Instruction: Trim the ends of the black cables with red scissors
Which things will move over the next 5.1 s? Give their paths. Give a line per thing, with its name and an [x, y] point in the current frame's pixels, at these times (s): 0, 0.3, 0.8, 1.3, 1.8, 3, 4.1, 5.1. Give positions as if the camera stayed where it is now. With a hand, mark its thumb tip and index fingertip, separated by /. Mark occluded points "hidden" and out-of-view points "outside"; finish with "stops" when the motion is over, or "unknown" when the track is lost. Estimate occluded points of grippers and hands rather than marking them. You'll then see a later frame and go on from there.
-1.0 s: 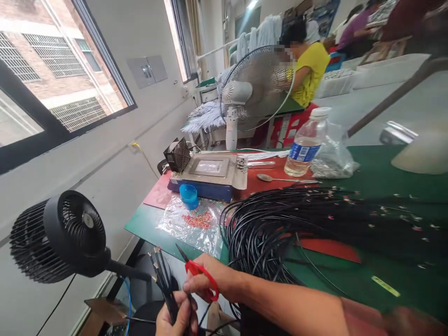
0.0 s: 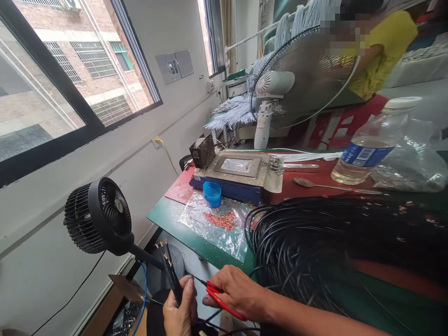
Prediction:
red-handled scissors: [217, 295] [217, 274] [218, 278] [219, 282] [219, 283] [221, 283] [221, 286] [219, 277]
small bunch of black cables: [174, 282] [181, 283] [185, 285] [188, 286] [186, 283] [191, 283] [190, 289] [185, 285]
left hand: [190, 278]/[189, 276] [199, 286]/[199, 280] [202, 291]/[205, 289] [204, 293]/[209, 298] [201, 287]/[207, 299] [205, 292]/[209, 303] [205, 297]/[206, 299] [200, 287]/[204, 286]
right hand: [205, 300]/[229, 299] [204, 275]/[217, 294] [205, 278]/[218, 299] [206, 286]/[222, 306] [208, 292]/[218, 306] [208, 287]/[219, 308] [208, 294]/[220, 313] [204, 277]/[214, 298]

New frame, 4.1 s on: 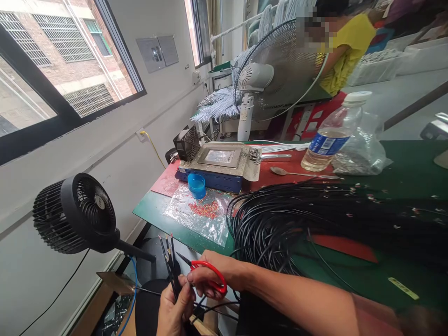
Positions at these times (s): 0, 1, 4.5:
red-handled scissors: [202, 271] [200, 263] [211, 151]
left hand: [188, 283]/[189, 285] [183, 274]/[187, 273] unknown
right hand: [189, 280]/[201, 295] [186, 265]/[195, 283] [206, 154]/[205, 154]

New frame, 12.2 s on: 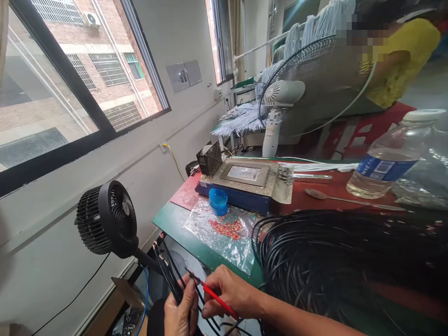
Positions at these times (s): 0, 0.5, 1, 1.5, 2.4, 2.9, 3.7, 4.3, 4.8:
red-handled scissors: [214, 296] [211, 288] [213, 275] [214, 283] [210, 306] [212, 304] [211, 305] [213, 297] [215, 280]
small bunch of black cables: [174, 282] [171, 286] [180, 293] [186, 296] [162, 295] [168, 293] [167, 293] [173, 291] [178, 294]
left hand: [191, 277]/[189, 274] [190, 280]/[191, 277] [201, 295]/[199, 287] [208, 299]/[208, 295] [178, 288]/[181, 290] [183, 290]/[185, 295] [180, 288]/[183, 292] [188, 290]/[190, 290] [201, 297]/[200, 292]
right hand: [203, 317]/[216, 312] [200, 301]/[206, 302] [201, 287]/[201, 283] [206, 291]/[202, 295] [202, 326]/[210, 306] [203, 313]/[221, 311] [203, 319]/[217, 308] [203, 304]/[223, 303] [201, 285]/[211, 301]

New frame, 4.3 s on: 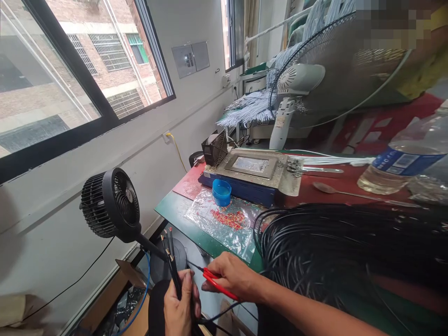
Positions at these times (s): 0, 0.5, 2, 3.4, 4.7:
red-handled scissors: [213, 280] [216, 265] [216, 274] [220, 272] [213, 265]
small bunch of black cables: [174, 273] [179, 276] [184, 277] [187, 276] [180, 274]
left hand: [189, 273]/[191, 273] [201, 279]/[200, 275] [199, 276]/[204, 290] [202, 281]/[205, 293] [197, 275]/[200, 278]
right hand: [203, 285]/[222, 286] [202, 268]/[211, 283] [202, 280]/[212, 294] [202, 274]/[216, 293] [201, 265]/[214, 285]

